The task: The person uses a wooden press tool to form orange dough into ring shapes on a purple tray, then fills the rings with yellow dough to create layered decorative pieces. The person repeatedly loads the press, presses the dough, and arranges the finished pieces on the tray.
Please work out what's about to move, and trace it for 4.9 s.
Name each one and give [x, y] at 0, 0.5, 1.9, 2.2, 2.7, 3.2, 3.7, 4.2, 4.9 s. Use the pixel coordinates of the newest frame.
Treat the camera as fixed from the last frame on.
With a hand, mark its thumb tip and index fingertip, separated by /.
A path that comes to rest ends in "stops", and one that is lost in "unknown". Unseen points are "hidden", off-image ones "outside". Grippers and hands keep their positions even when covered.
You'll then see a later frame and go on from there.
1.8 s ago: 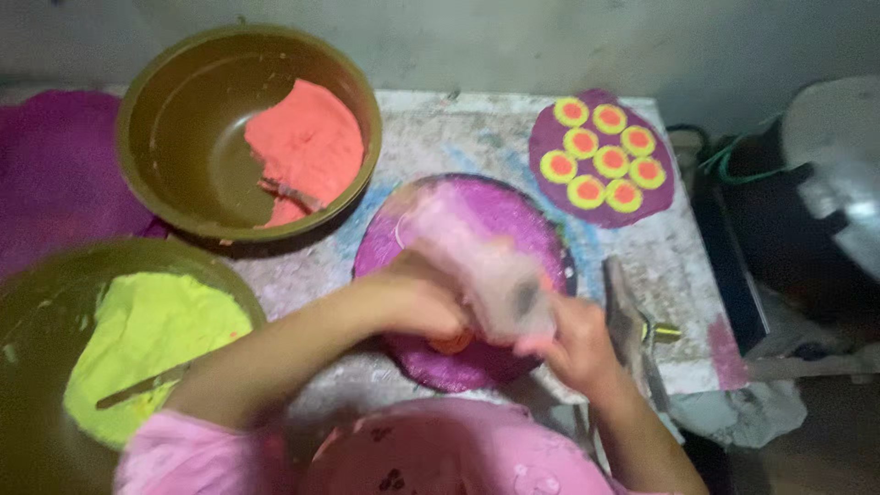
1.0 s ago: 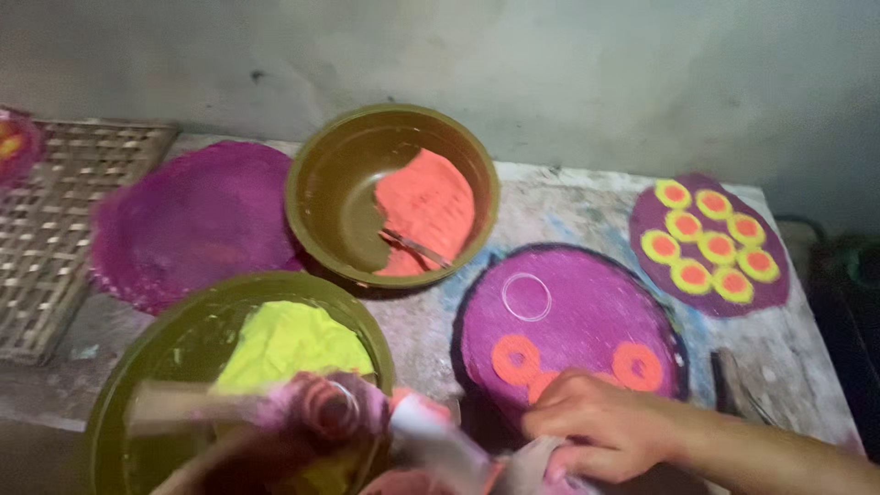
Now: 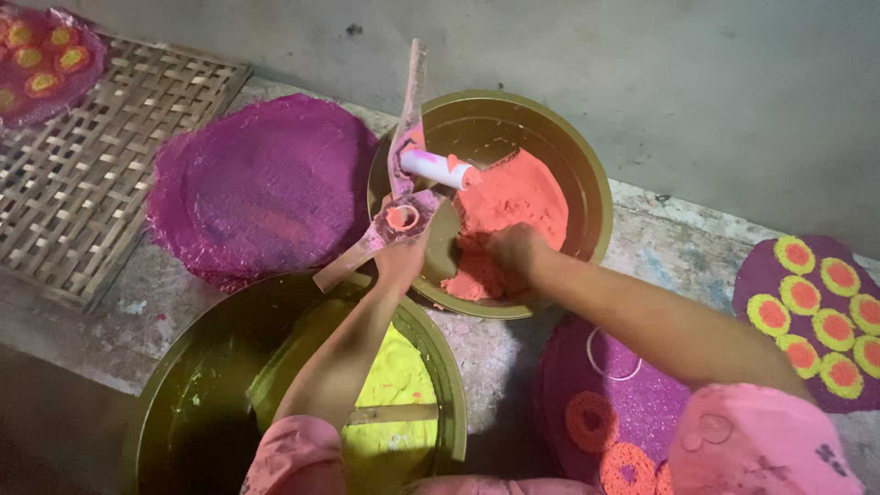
wooden dough press with brass nozzle and white plunger: [406, 203] [409, 205] [451, 267] [456, 271] [448, 257] [458, 258] [455, 268] [448, 229] [392, 186]
short wooden spatula for orange dough: hidden hidden [490, 271] [495, 268] [501, 264] [515, 252] [498, 269] [484, 281] [525, 257]
left hand: [433, 210]/[416, 195] [434, 213]/[415, 195] [467, 286]/[463, 270] [476, 305]/[476, 273] [453, 271]/[455, 254] [444, 257]/[457, 233] [467, 290]/[464, 250] [452, 238]/[443, 200] [421, 200]/[400, 169]
right hand: [480, 270]/[474, 240] [503, 311]/[480, 282] [568, 316]/[532, 291] [528, 319]/[519, 301] [571, 294]/[548, 275] [599, 301]/[561, 273] [517, 309]/[509, 291] [510, 314]/[497, 277] [540, 281]/[526, 257]

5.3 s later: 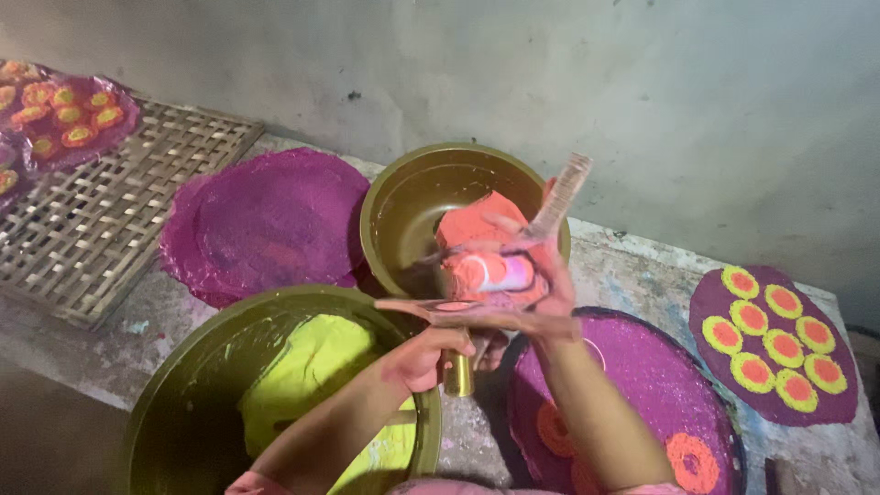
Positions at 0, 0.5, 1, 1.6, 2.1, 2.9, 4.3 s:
wooden dough press with brass nozzle and white plunger: [481, 289] [475, 465] [623, 462] outside [745, 464] outside [604, 444]
short wooden spatula for orange dough: [468, 275] [436, 272] stops
thin white guide ring: [582, 362] [582, 362] [582, 362] [582, 362] [555, 429] [603, 469] hidden
round purple-lined tray with dark rim: [626, 415] [626, 415] [626, 415] [613, 438] [610, 420] [624, 424] [624, 424]
left hand: [469, 346]/[496, 328] [488, 476]/[486, 444] [596, 477]/[607, 437] [550, 381]/[548, 352] [546, 477]/[561, 454] [564, 418]/[596, 383] [502, 354]/[519, 352]
right hand: [550, 243]/[527, 214] outside outside outside outside outside [649, 461]/outside

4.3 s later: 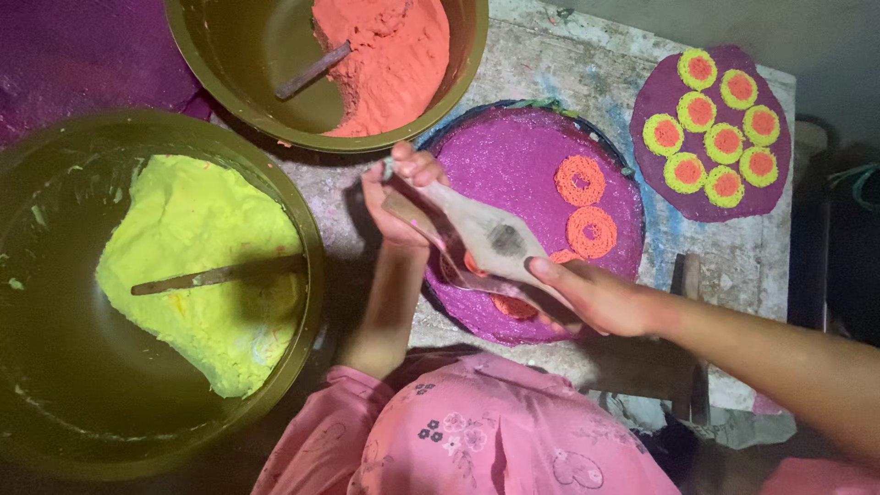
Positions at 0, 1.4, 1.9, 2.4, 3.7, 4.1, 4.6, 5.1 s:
wooden dough press with brass nozzle and white plunger: [495, 250] [647, 214] [724, 269] [597, 270] [562, 226] [701, 232] [746, 286] [682, 256]
thin white guide ring: hidden [474, 264] [528, 232] [541, 244] [541, 244] [541, 241] [491, 196] [460, 221]
left hand: [380, 164]/[398, 159] [471, 297]/[478, 218] [519, 265]/[534, 191] [510, 147]/[581, 148] [479, 120]/[502, 145] [546, 255]/[542, 189] [502, 228]/[480, 148] [434, 257]/[448, 231]
right hand: [539, 260]/[533, 311] [712, 276]/[640, 252] [778, 345]/[685, 285] [650, 292]/[604, 313] [597, 242]/[597, 278] [739, 279]/[681, 294] [779, 350]/[694, 308] [726, 317]/[642, 291]

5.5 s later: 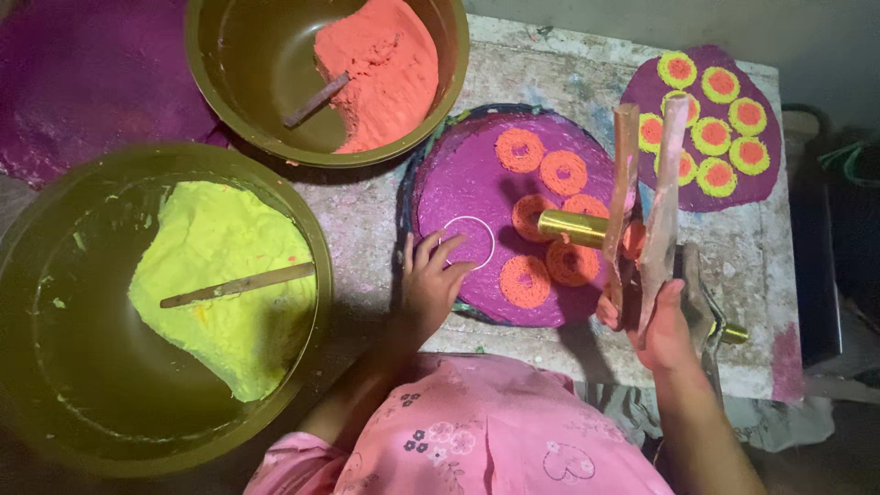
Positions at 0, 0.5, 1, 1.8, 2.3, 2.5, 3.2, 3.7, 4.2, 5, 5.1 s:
wooden dough press with brass nozzle and white plunger: [638, 234] [651, 243] [663, 252] [553, 247] [474, 231] [478, 238] [489, 237] [607, 200] [678, 236] [510, 431] [475, 430]
thin white guide ring: [467, 243] [470, 252] [470, 252] [470, 252] [470, 252] [470, 252] [470, 252] [472, 255] [481, 209] [481, 183] [481, 183]
left hand: [464, 280]/[473, 267] [460, 277]/[453, 256] [451, 264]/[440, 244] [459, 232]/[468, 208] [341, 173]/[381, 190] [355, 183]/[389, 198] [368, 183]/[401, 196] [476, 284]/[465, 213] [486, 246]/[476, 173] [461, 436]/[475, 414] [419, 431]/[431, 414]
right hand: [687, 284]/[613, 275] [695, 296]/[613, 292] [706, 301]/[624, 295] [597, 267]/[569, 300] [511, 234]/[527, 261] [516, 237]/[537, 266] [523, 233]/[542, 256] [653, 235]/[609, 262] [706, 289]/[643, 294] [563, 473]/[570, 396] [512, 464]/[533, 408]

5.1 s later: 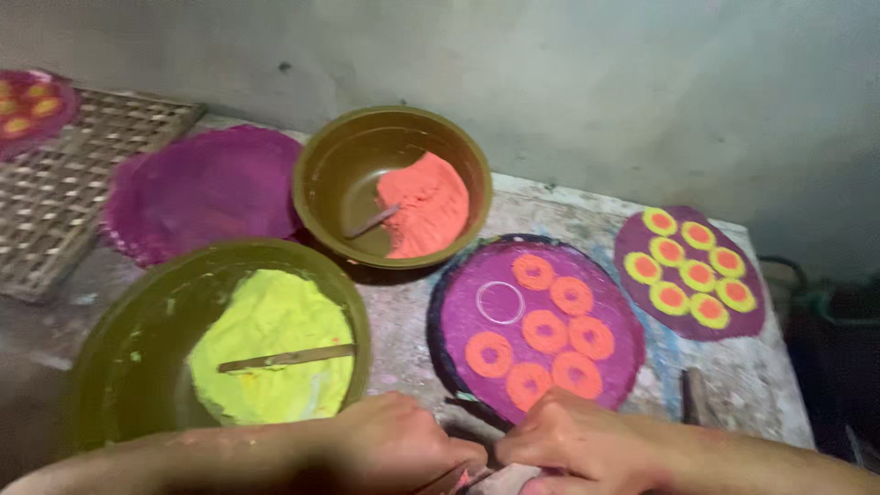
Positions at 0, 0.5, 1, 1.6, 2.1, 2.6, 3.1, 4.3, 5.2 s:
wooden dough press with brass nozzle and white plunger: [495, 481] [314, 305] [283, 234] [301, 234] [316, 243] [269, 224] [318, 267] [305, 214] [305, 211]
short wooden spatula for orange dough: [373, 221] [373, 221] [395, 230] [427, 243] [448, 263] [414, 292] [358, 288] [374, 249] [382, 210]
left hand: [447, 481]/[456, 473] [282, 348]/[319, 337] [295, 264]/[310, 264] [313, 259]/[311, 241] [321, 273]/[320, 265] [292, 256]/[286, 245] [323, 273]/[328, 248] [321, 234]/[282, 185] [326, 229]/[301, 186]
right hand: outside/[545, 466] [426, 261]/[412, 248] [334, 166]/[334, 170] [421, 251]/[410, 243] [453, 269]/[441, 248] [417, 284]/[403, 272] [367, 284]/[346, 261] [383, 273]/[374, 250] [410, 252]/[381, 208]

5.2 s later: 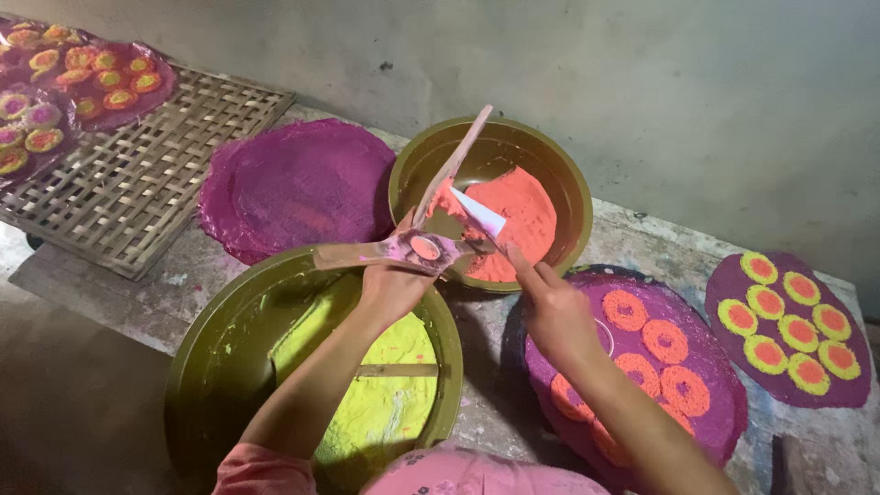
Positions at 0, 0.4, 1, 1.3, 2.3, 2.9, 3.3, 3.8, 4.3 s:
wooden dough press with brass nozzle and white plunger: [424, 237] [423, 235] [422, 240] [417, 239] [316, 199] [433, 249] [583, 337] [603, 449] [711, 418]
short wooden spatula for orange dough: [484, 234] [476, 241] [484, 240] [484, 225] [488, 216] [488, 227] [487, 235] stops
left hand: [444, 258]/[423, 209] [441, 266]/[431, 226] [448, 266]/[424, 213] [447, 261]/[419, 205] [344, 229]/[340, 214] [456, 265]/[435, 224] [542, 382]/[557, 361] [609, 457]/[617, 445] [664, 431]/[682, 396]
right hand: [531, 294]/[511, 246] [545, 288]/[514, 244] [545, 288]/[519, 245] [551, 278]/[520, 239] [514, 242]/[492, 221] [473, 268]/[465, 258] [716, 354]/[698, 268] outside/[693, 482] outside/[691, 456]

